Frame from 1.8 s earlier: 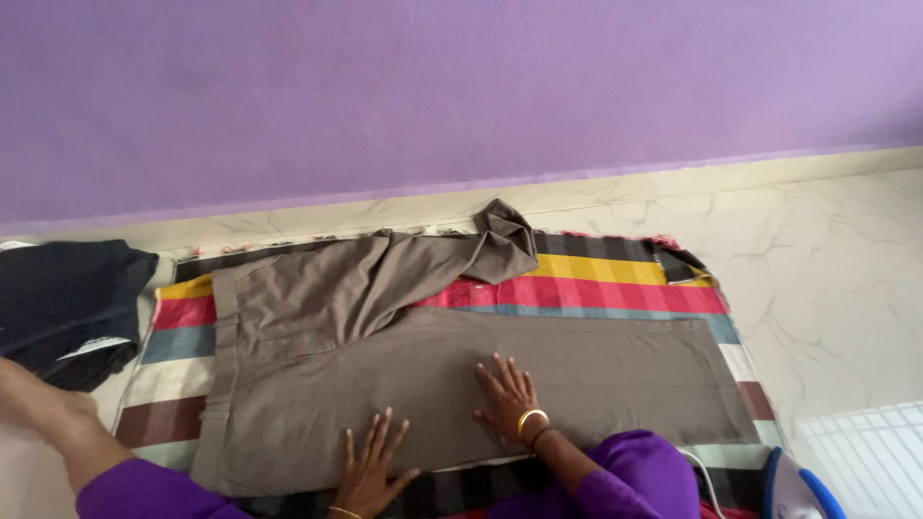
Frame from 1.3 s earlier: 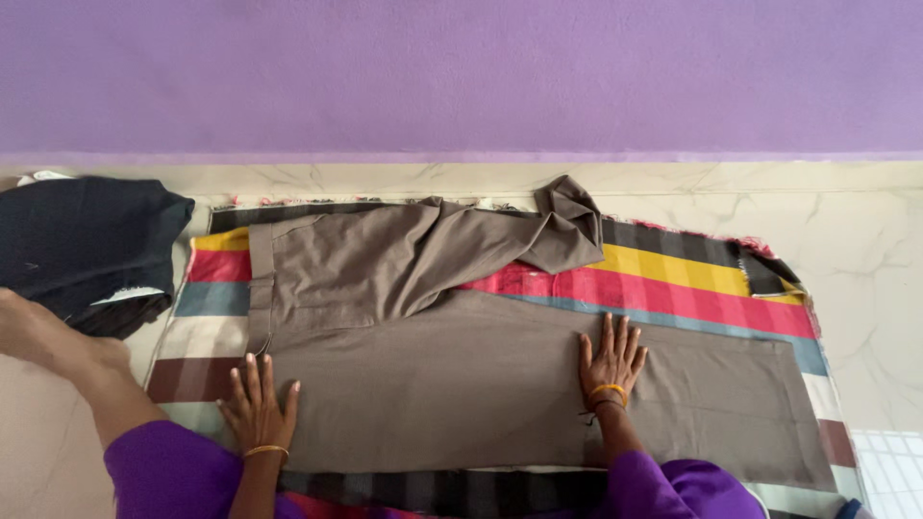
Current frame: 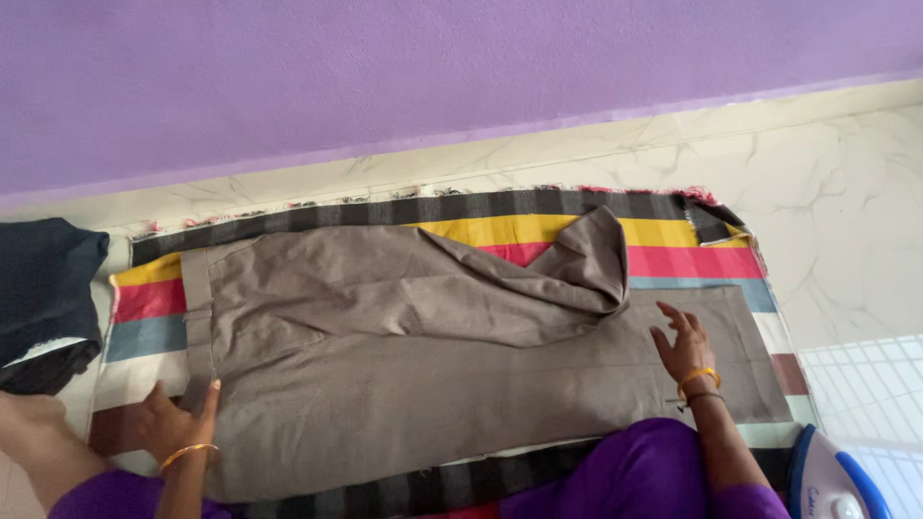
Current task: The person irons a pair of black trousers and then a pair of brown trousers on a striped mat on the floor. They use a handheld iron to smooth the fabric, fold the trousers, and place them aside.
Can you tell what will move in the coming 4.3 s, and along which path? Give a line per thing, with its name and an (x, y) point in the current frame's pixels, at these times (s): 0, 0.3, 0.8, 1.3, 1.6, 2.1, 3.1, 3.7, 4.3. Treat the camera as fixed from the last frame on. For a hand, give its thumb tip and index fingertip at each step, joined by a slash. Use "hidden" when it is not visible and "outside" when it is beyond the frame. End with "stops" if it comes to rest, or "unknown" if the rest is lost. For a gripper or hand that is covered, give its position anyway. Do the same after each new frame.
brown trousers: (433, 360) (434, 353) (420, 350) (442, 342) (443, 339) (435, 333) (448, 327) stops
left hand: (219, 387)/(167, 384) (403, 402)/(374, 364) (429, 404)/(405, 373) (420, 409)/(405, 375) (419, 408)/(404, 377) (449, 361)/(454, 330) (495, 327)/(496, 309) (493, 336)/(502, 313) (489, 362)/(497, 336)
right hand: (652, 329)/(658, 302) (588, 266)/(622, 248) (465, 428)/(452, 410) (723, 268)/(713, 270) (667, 271)/(682, 273) (634, 255)/(660, 246) (682, 267)/(709, 256) (714, 289)/(738, 292) (507, 305)/(515, 267)

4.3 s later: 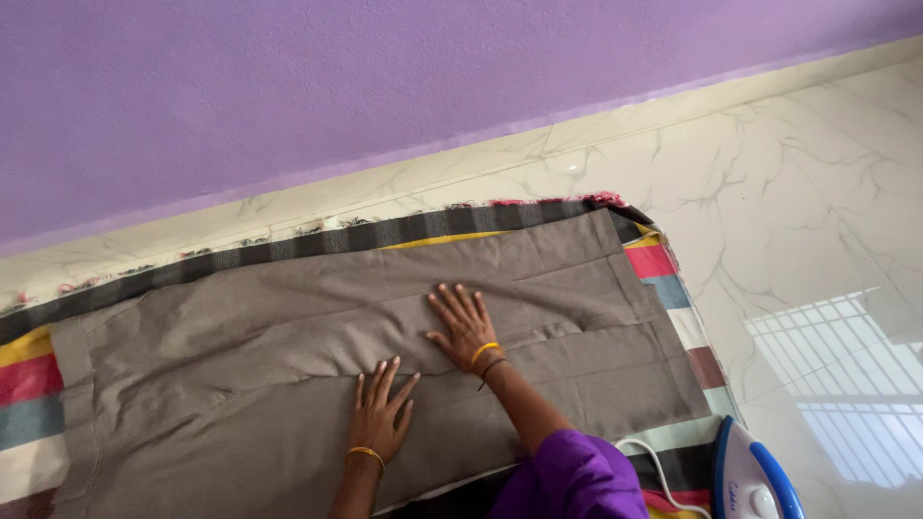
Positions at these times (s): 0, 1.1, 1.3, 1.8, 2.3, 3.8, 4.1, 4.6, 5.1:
blue and white iron: (754, 474) (754, 474) (754, 474) (754, 474) (754, 474) (501, 323) (440, 339) (421, 282) (470, 353)
left hand: (411, 401)/(418, 372) (408, 405)/(416, 376) (408, 406)/(416, 379) (399, 401)/(408, 376) (405, 404)/(411, 375) (393, 439)/(394, 402) (389, 444)/(390, 406) (384, 445)/(385, 406) (409, 439)/(406, 402)
right hand: (429, 335)/(433, 294) (598, 264)/(632, 231) (520, 260)/(541, 226) (566, 263)/(588, 239) (634, 286)/(655, 269) (496, 317)/(499, 282) (435, 333)/(424, 297) (410, 263)/(405, 234) (462, 337)/(460, 303)

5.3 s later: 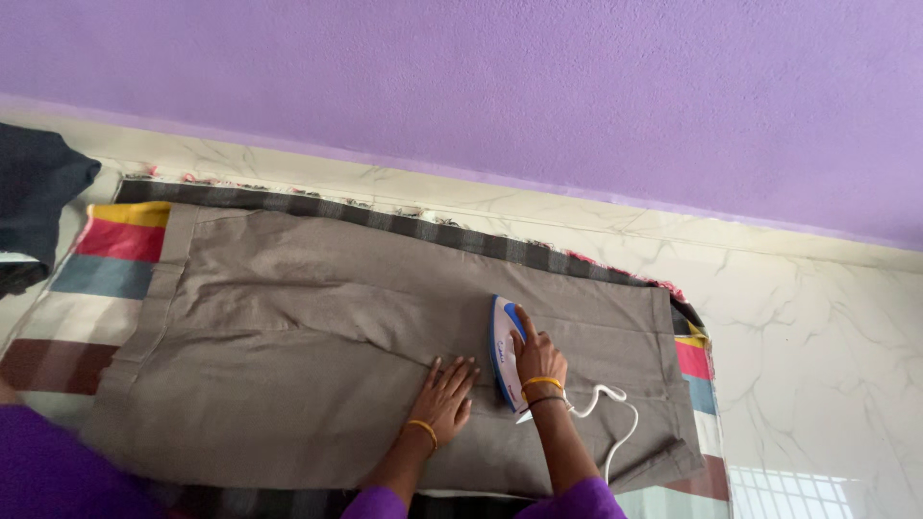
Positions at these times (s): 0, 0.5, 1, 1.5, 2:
blue and white iron: (509, 352) (533, 294) (556, 366) (598, 299) (603, 373)
right hand: (512, 334)/(521, 306) (538, 277)/(549, 252) (561, 348)/(574, 321) (608, 277)/(623, 258) (609, 353)/(624, 327)

